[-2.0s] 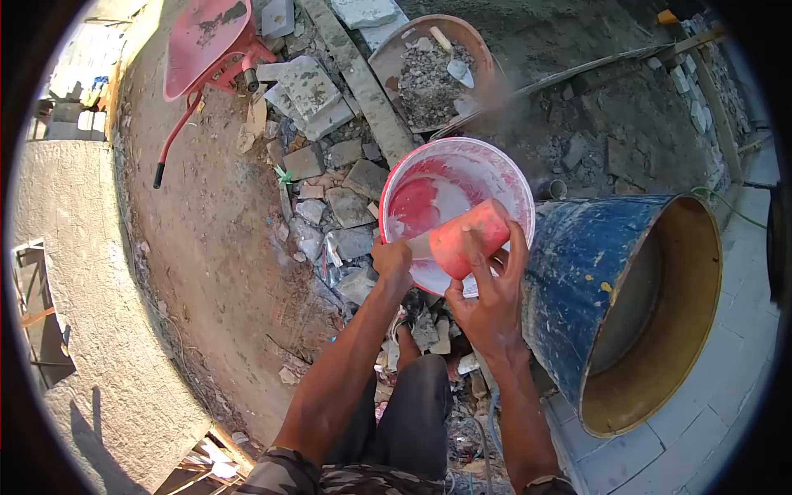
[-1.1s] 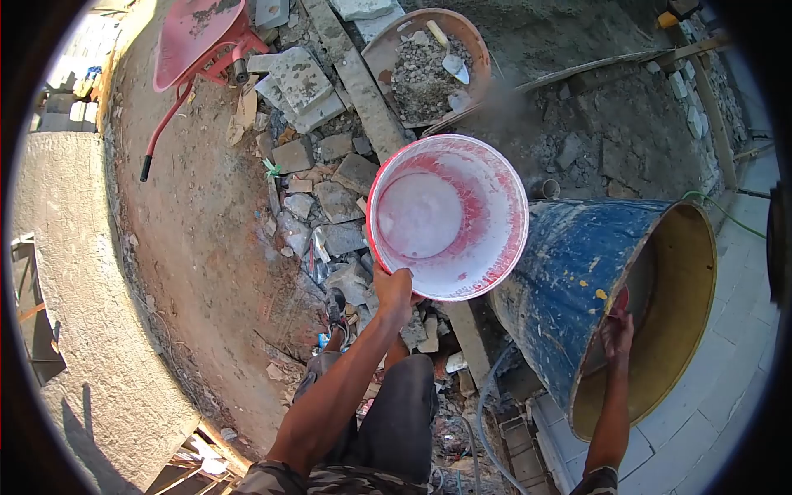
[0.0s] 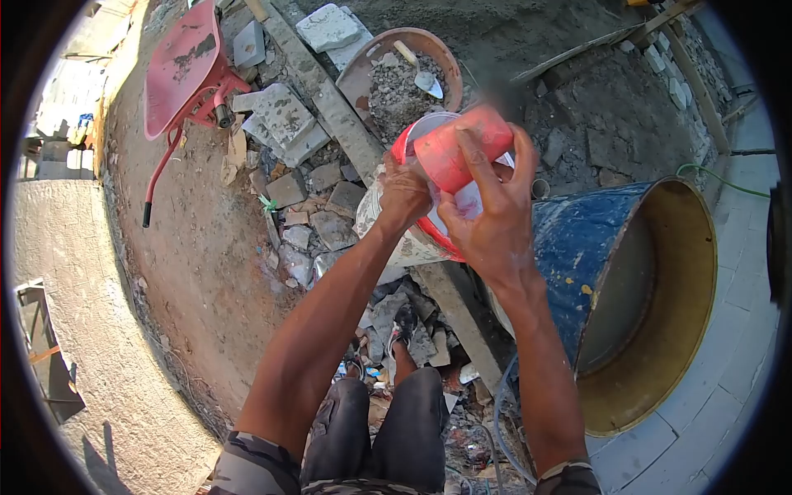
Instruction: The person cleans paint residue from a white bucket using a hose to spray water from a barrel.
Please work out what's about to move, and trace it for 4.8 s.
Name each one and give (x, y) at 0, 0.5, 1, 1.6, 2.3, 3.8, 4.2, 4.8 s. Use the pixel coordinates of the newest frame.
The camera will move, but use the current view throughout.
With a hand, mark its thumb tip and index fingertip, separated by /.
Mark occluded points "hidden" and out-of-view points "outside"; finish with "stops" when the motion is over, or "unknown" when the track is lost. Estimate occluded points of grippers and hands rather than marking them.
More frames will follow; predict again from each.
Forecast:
white paint bucket with red rim: (427, 213) (417, 209) (423, 215) (434, 215) (422, 206) (348, 235) (292, 279) (236, 425)
red plastic water scoop: (463, 146) (574, 235) (625, 289) (531, 242) (624, 282) (640, 289) (605, 345) hidden
left hand: (424, 183)/(433, 150) (368, 239)/(352, 200) (356, 241)/(345, 192) (386, 203)/(388, 161) (356, 205)/(360, 162) (297, 285)/(286, 246) (259, 325)/(252, 297) (205, 422)/(203, 395)
right hand: (459, 195)/(471, 129) (589, 304)/(585, 300) (636, 304)/(629, 289) (537, 271)/(564, 227) (618, 284)/(626, 274) (603, 317)/(657, 296) (631, 370)/(659, 358) (253, 360)/(251, 348)

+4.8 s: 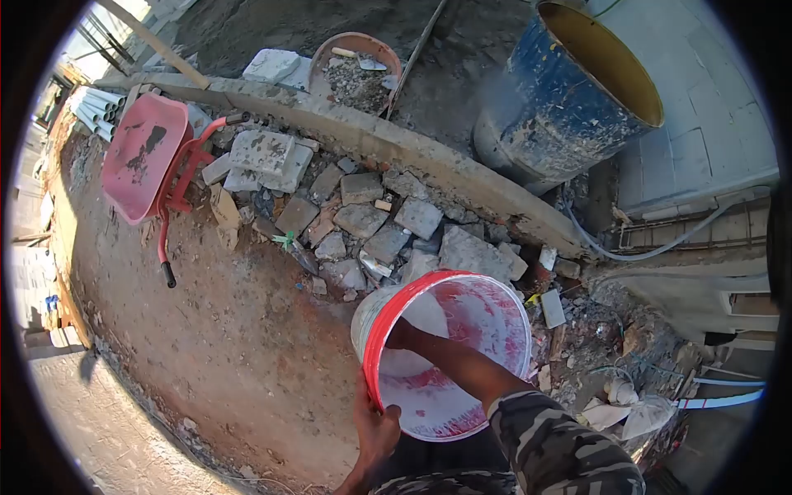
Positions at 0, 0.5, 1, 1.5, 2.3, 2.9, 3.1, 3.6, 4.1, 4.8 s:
white paint bucket with red rim: (443, 354) (550, 426) (534, 430) (480, 385) (534, 387) (515, 371) (516, 378) (558, 363) (588, 356) (583, 358)
left hand: (395, 408)/(369, 359) (463, 455)/(462, 406) (480, 444)/(484, 412) (449, 388)/(438, 374) (524, 403)/(510, 397) (557, 380)/(549, 375) (560, 379)/(554, 371) (547, 387)/(532, 380) (574, 385)/(563, 376) (597, 389)/(587, 384)
right hand: (382, 333)/(371, 321) (456, 358)/(455, 342) (503, 418)/(504, 414) outside (520, 409)/(536, 399) (497, 396)/(491, 387) (498, 400)/(491, 389) (548, 384)/(554, 372) (615, 361)/(612, 357) (618, 331)/(620, 327)

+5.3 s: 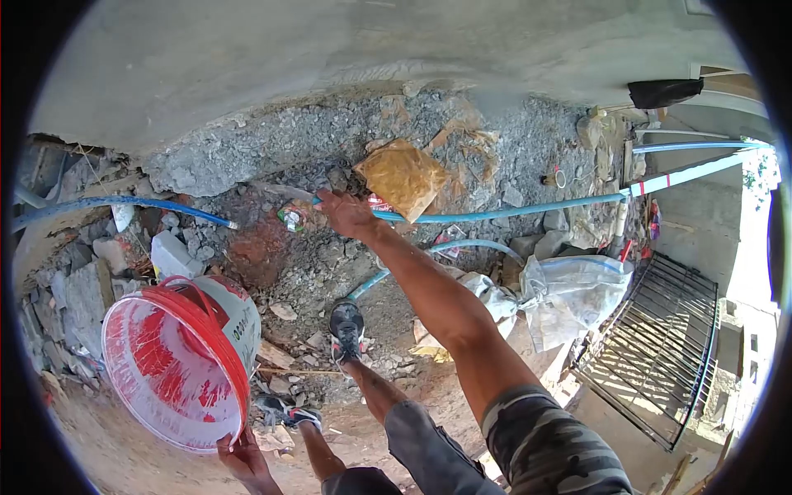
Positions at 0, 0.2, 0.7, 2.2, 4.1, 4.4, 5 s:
white paint bucket with red rim: (181, 359) (190, 356) (171, 404) (188, 409) stops
teal hose: (483, 215) (484, 227) (496, 237) (436, 470) hidden hidden hidden
left hand: (224, 434)/(224, 422) (233, 438)/(222, 421) (213, 438)/(207, 429) outside unknown
right hand: (326, 206)/(323, 190) (315, 216)/(311, 205) (315, 232)/(308, 214) (317, 473)/(320, 458) unknown

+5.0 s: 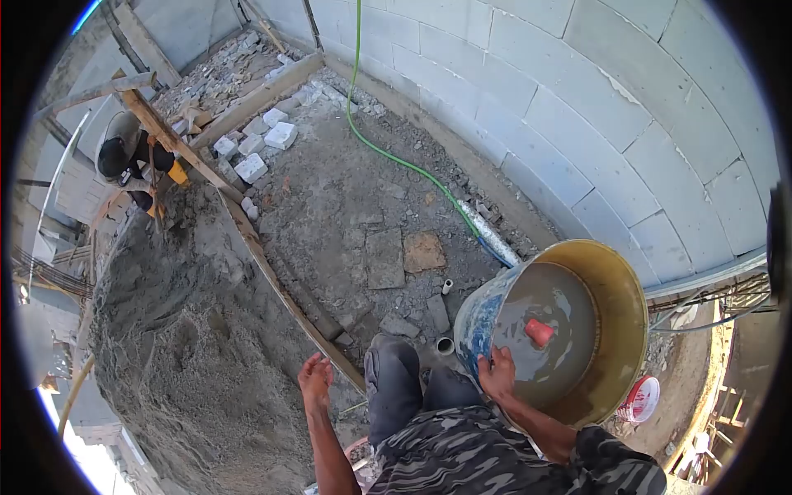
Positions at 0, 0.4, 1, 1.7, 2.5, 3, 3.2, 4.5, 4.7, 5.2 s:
green hose: (365, 140) (365, 140) (365, 140) (380, 171) (398, 151) (393, 144) (386, 127) (375, 109) (374, 102) (376, 101)
long blue hose: (493, 252) (493, 252) (493, 252) (511, 250) (523, 175) (552, 183) (549, 179) (569, 153) (570, 147) (569, 155)
left hand: (323, 360)/(320, 354) (359, 261)/(358, 259) (370, 231)/(369, 231) (393, 235)/(390, 237) (464, 182)/(473, 173) (478, 183)/(478, 180) (480, 176)/(479, 173) (482, 171)/(474, 165) (484, 162)/(478, 148) (476, 153)/(471, 150)
right hand: (483, 358)/(488, 351) (479, 348)/(491, 344) (464, 242)/(463, 243) (472, 248)/(476, 247) (469, 192)/(472, 193) (473, 191)/(477, 199) (479, 192)/(484, 194) (499, 164)/(501, 165) (499, 159)/(500, 162) (482, 164)/(487, 166)

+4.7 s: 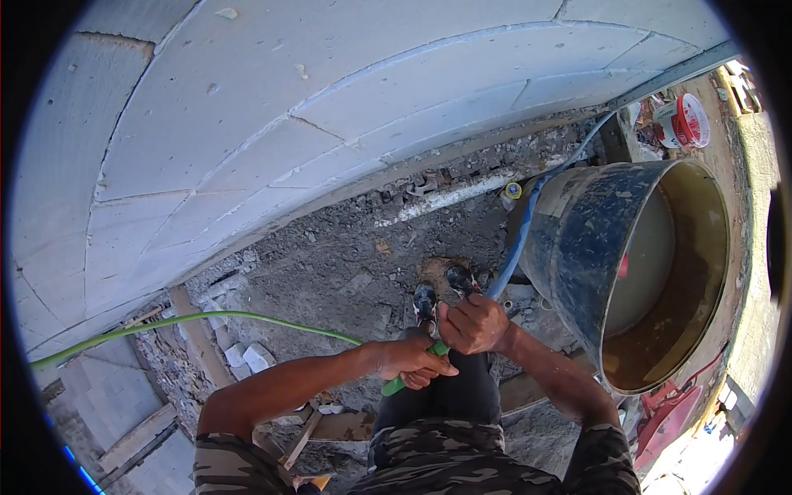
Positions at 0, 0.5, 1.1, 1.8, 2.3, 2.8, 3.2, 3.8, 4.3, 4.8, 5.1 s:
green hose: (254, 316) (249, 306) (232, 282) (226, 284) (343, 287) stops
long blue hose: (532, 204) (545, 232) (510, 259) (601, 265) (680, 321) (725, 368) (710, 257) (703, 216) (584, 229) (618, 201) hidden
left hand: (454, 363)/(427, 365) (418, 335)/(407, 335) (415, 360)/(390, 361) (378, 314)/(355, 319) (434, 245)/(420, 205) (694, 289)/(722, 262) (723, 176)/(728, 174) (699, 141)/(693, 132) (583, 177)/(583, 169) (662, 145)/(660, 128) unknown
right hand: (448, 313)/(457, 319) (440, 333)/(444, 318) (419, 321)/(418, 309) (467, 275)/(469, 280) (718, 282)/(681, 318) unknown

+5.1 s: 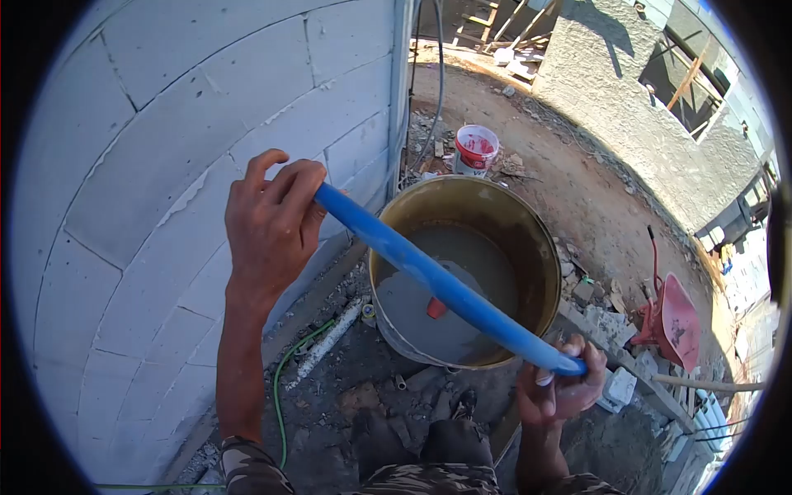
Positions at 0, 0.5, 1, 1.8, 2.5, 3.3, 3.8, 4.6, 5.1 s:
long blue hose: (396, 247) (519, 273) (449, 312) (420, 229) (452, 52) (452, 52) (452, 52) (452, 52) (418, 183)
left hand: (321, 195)/(322, 178) (543, 283)/(547, 263) (510, 284)/(505, 287) (499, 293)/(494, 296) (525, 177)/(518, 175) (515, 128)/(513, 129) (504, 130)/(503, 129) (417, 149)/(419, 152) (403, 174)/(406, 177)
right hand: (588, 343)/(566, 343) (590, 295)/(569, 306) (607, 370)/(601, 371) (639, 321)/(637, 325) (622, 171)/(620, 173) (577, 120)/(577, 125) (454, 53)/(452, 55) (376, 128)/(373, 131) (374, 136)/(372, 137)

